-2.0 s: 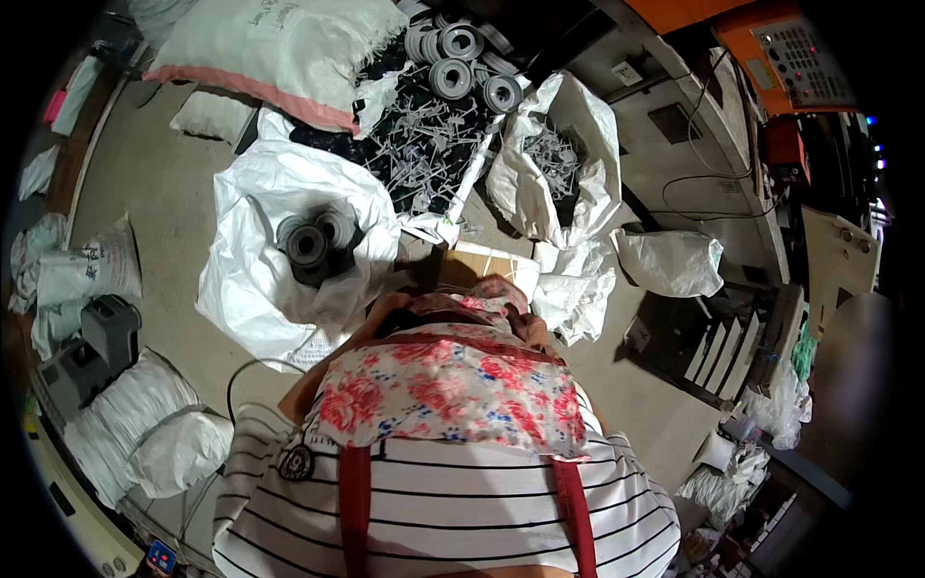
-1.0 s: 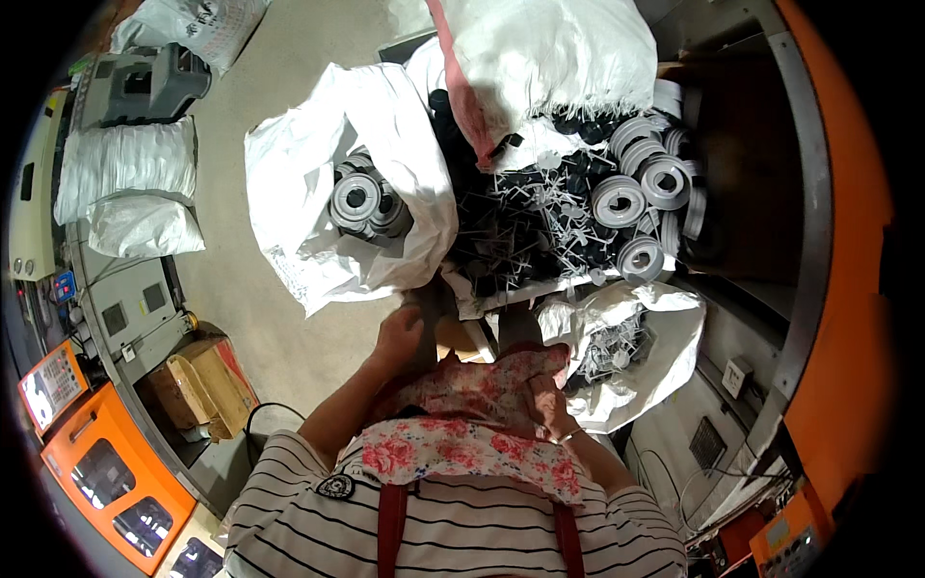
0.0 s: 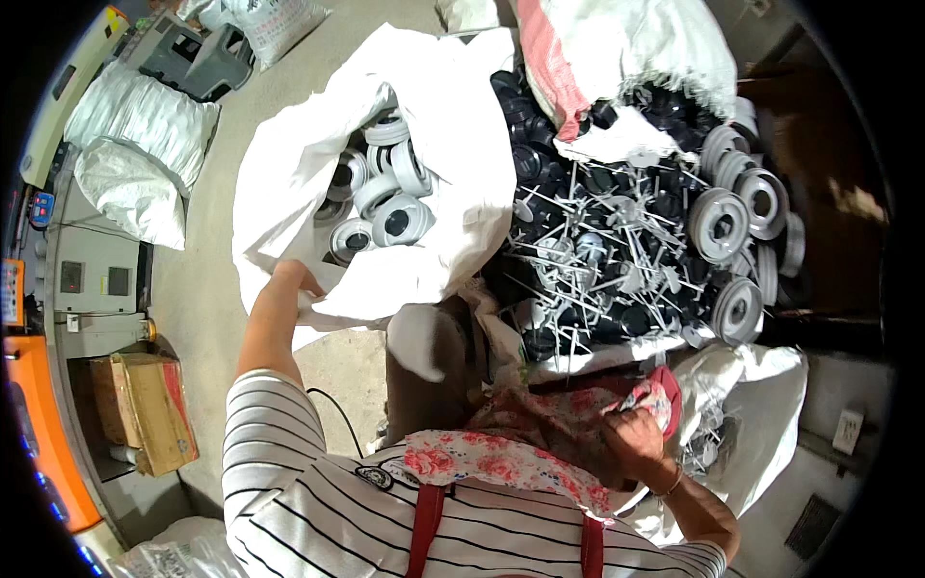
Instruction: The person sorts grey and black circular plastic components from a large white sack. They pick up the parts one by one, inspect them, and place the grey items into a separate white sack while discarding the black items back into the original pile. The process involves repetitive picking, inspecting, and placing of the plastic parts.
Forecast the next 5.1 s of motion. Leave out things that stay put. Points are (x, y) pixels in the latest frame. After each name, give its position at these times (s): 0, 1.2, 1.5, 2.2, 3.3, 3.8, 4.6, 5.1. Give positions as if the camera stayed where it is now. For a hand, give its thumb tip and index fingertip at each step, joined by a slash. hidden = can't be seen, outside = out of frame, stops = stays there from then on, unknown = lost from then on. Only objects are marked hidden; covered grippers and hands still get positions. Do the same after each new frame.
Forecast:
grey plastic ring: hidden hidden hidden hidden hidden hidden (722, 200) (673, 262)
grey plastic ring: hidden hidden hidden hidden (612, 261) (612, 345) stops
left hand: (322, 299)/(304, 280) (556, 382)/(586, 360) (553, 391)/(583, 361) (563, 393)/(590, 362) (567, 390)/(584, 362) (566, 394)/(581, 373) (562, 381)/(580, 362) (570, 385)/(585, 363)
right hand: (607, 446)/(607, 428) (755, 261)/(799, 256) (743, 258)/(780, 234) (771, 211)/(783, 223) (706, 210)/(703, 205) (735, 178)/(735, 167) (719, 259)/(726, 223) (749, 255)/(764, 261)

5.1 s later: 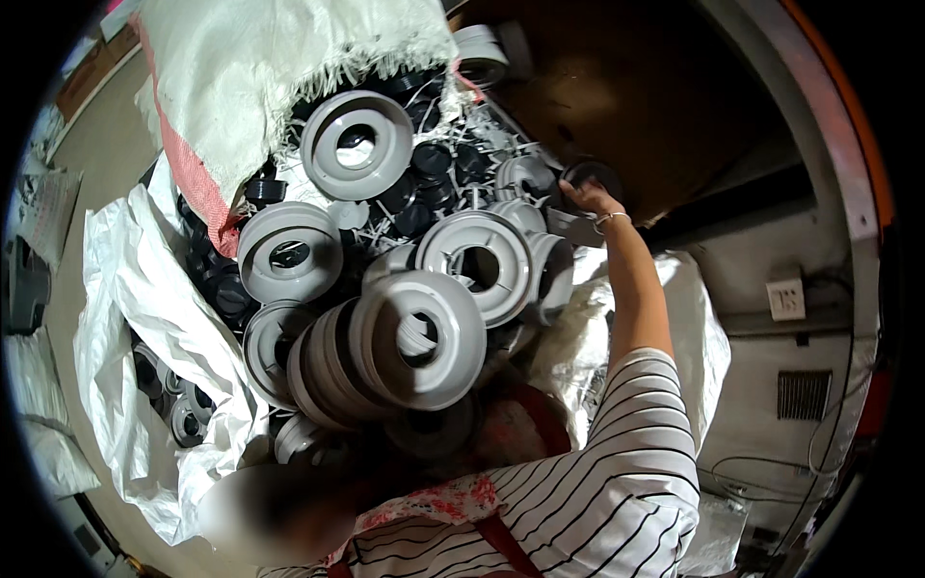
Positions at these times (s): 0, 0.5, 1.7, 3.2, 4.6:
grey plastic ring: hidden hidden (335, 423) (136, 381) (241, 397)
grey plastic ring: (590, 185) (529, 175) (468, 158) stops
black plastic cap: hidden hidden hidden (278, 178) (246, 440)
left hand: (434, 445)/(434, 417) (442, 445)/(439, 416) (211, 433)/(220, 427) (129, 409)/(125, 393) (213, 458)/(219, 416)
right hand: (557, 187)/(579, 178) (506, 191)/(538, 174) (346, 471)/(317, 429) (273, 191)/(288, 178) (266, 445)/(223, 427)

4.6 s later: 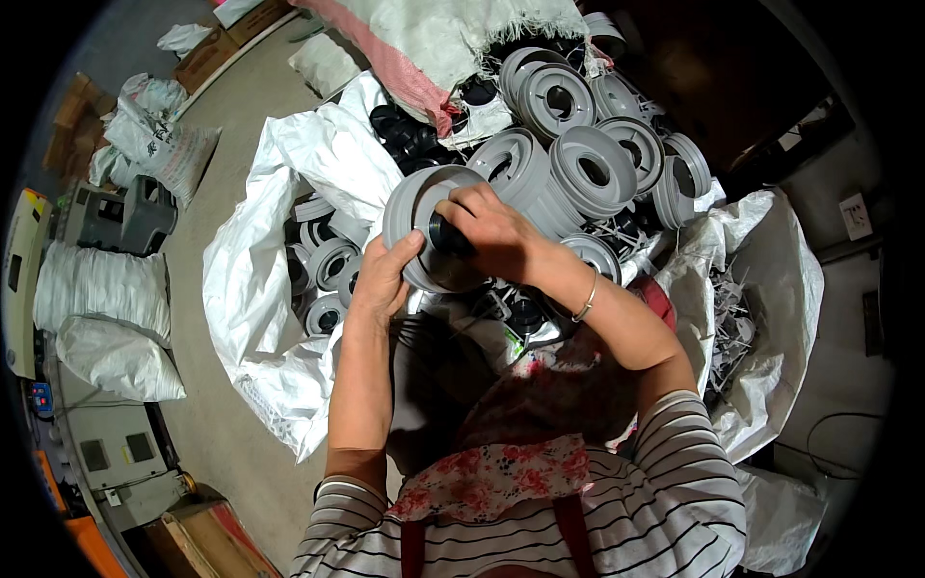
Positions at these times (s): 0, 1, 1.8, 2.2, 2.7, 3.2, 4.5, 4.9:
grey plastic ring: (437, 227) (432, 212) (320, 223) (312, 272) (312, 272) (312, 272) hidden hidden
grey plastic ring: (506, 165) (506, 165) (482, 156) (411, 151) (361, 212) (424, 206) (311, 272) (311, 272)
grey plastic ring: (593, 171) (593, 171) (593, 171) (593, 171) (593, 171) (593, 171) (602, 151) (498, 140)
black plastic cap: hidden hidden hidden hidden hidden (457, 194) (310, 272) (310, 272)
left hand: (417, 234)/(425, 217) (435, 244)/(435, 235) (370, 219)/(306, 213) (350, 213)/(336, 214) (343, 215)/(340, 211) (403, 233)/(410, 205) (398, 218)/(380, 206) (408, 211)/(422, 194)
right hand: (463, 245)/(438, 208) (443, 249)/(465, 241) (489, 159)/(468, 111) (419, 119)/(435, 108) (441, 180)/(413, 163) (419, 236)/(425, 174) (549, 166)/(578, 145) (492, 203)/(499, 183)

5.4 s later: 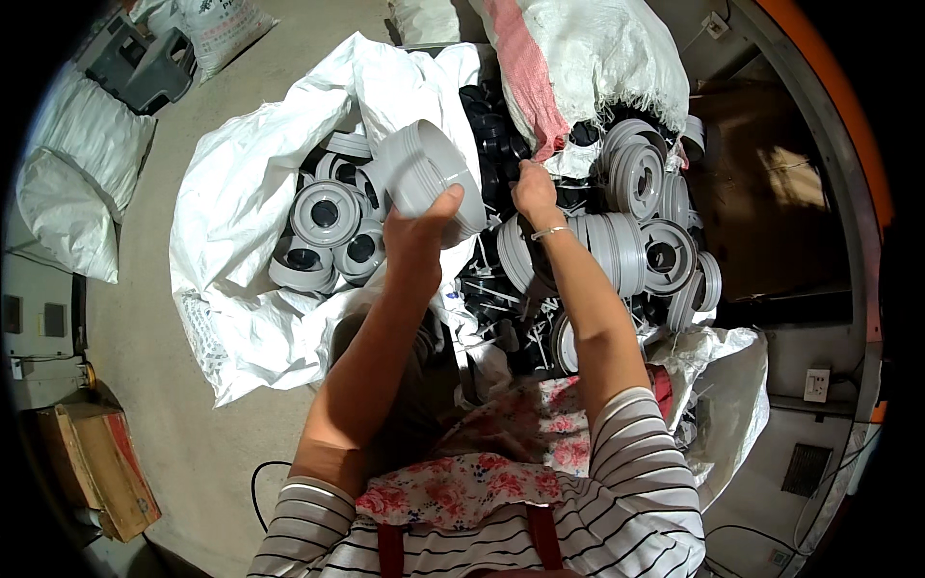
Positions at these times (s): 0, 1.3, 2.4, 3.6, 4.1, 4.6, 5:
grey plastic ring: (428, 184) (536, 243) (519, 226) (334, 238) stops
grey plastic ring: (623, 253) (623, 253) (623, 253) (431, 198) (521, 227) (537, 255) (530, 221)
black plastic cap: (517, 173) (518, 240) (510, 238) (333, 238) stops
black plastic cap: hidden hidden hidden (511, 184) (537, 225) (547, 266) (542, 238)
left hand: (455, 194)/(438, 174) (536, 281)/(533, 261) (536, 288)/(531, 268) (451, 193)/(443, 186) (509, 225)/(516, 216) (524, 263)/(525, 260) (535, 272)/(530, 252)
right hand: (511, 180)/(518, 173) (542, 267)/(558, 234) (544, 252)/(537, 268) (505, 184)/(534, 172) (545, 208)/(551, 201) (548, 294)/(548, 241) (547, 258)/(551, 268)

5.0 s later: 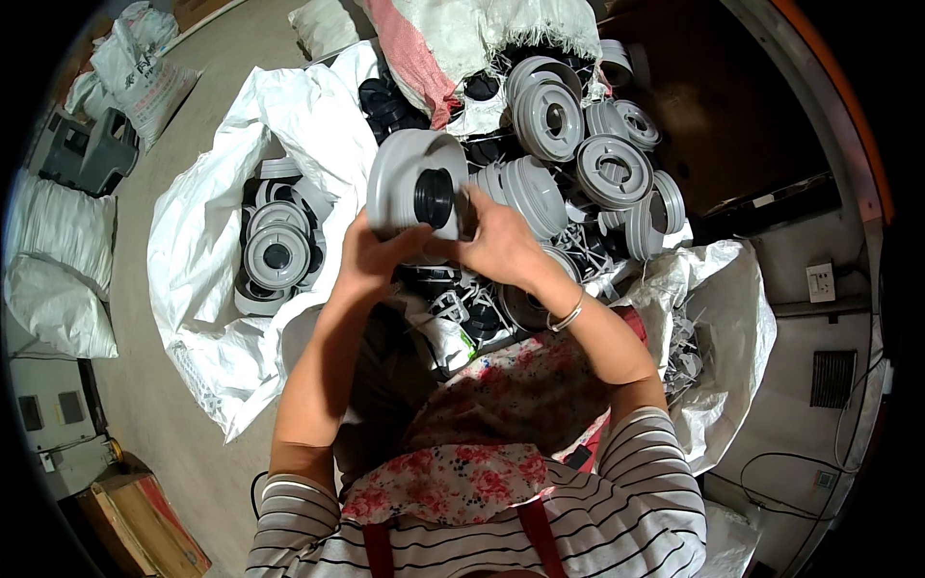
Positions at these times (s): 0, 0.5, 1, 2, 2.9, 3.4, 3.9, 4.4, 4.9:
grey plastic ring: (418, 185) (270, 264) stops
grey plastic ring: (535, 195) (525, 192) (320, 186) (437, 216) (246, 208) (270, 186) stops
grey plastic ring: (494, 186) (494, 186) hidden hidden (489, 190) (365, 185) (352, 193) (422, 209) (440, 186)
black plastic cap: (434, 198) (259, 267) stops
black plastic cap: hidden hidden (428, 148) (454, 223) (249, 207) (269, 183) stops
black plastic cap: hidden hidden hidden hidden hidden hidden (420, 131) (445, 209) (456, 200)
left hand: (430, 232)/(426, 215) (358, 188)/(316, 171) (314, 184)/(317, 176) (416, 230)/(424, 225) (364, 188)/(321, 170) (325, 199)/(339, 191) (353, 195)/(362, 192) (408, 223)/(411, 214) (441, 234)/(430, 202)
right hand: (442, 215)/(463, 225) (518, 193)/(531, 187) (407, 154)/(418, 142) (458, 251)/(443, 192) (480, 211)/(508, 181) (420, 119)/(422, 126) (426, 125)/(430, 117) (443, 244)/(440, 178) (453, 208)/(465, 204)

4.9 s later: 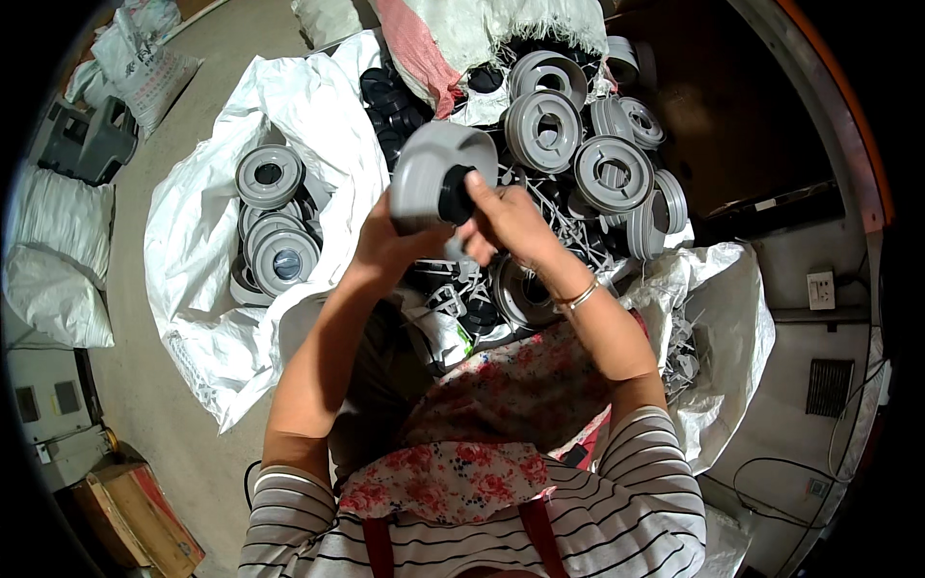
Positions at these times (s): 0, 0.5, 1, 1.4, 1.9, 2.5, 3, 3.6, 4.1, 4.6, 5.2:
grey plastic ring: (442, 179) (257, 176) (220, 216) stops
grey plastic ring: (452, 208) (458, 207) (413, 168) (328, 167) (429, 191) (444, 204) (383, 153) (257, 260) stops
grey plastic ring: (543, 131) (543, 131) (543, 131) (543, 131) (543, 131) (543, 131) (543, 131) (424, 182) (326, 169) (426, 193) (449, 197)
black plastic cap: (458, 194) (336, 200) (218, 218) stops
black plastic cap: hidden hidden hidden (430, 182) (462, 189) (463, 210) (368, 229) (256, 260) stops
black plastic cap: hidden hidden hidden hidden hidden hidden hidden hidden (427, 179) (441, 189) (469, 207)
left hand: (443, 228)/(432, 195) (331, 168)/(263, 168) (340, 181)/(368, 167) (321, 176)/(308, 162) (403, 193)/(417, 178) (437, 229)/(438, 215) (411, 210)/(368, 169) (352, 179)/(373, 169) (337, 173)/(318, 157) (400, 190)/(420, 182) (451, 232)/(446, 217)
right hand: (455, 202)/(467, 198) (448, 237)/(471, 190) (471, 108)/(431, 137) (427, 189)/(416, 176) (468, 173)/(471, 163) (457, 238)/(465, 186) (462, 172)/(475, 192) (473, 113)/(438, 139) (418, 182)/(433, 172) (441, 222)/(450, 166) (467, 226)/(476, 189)

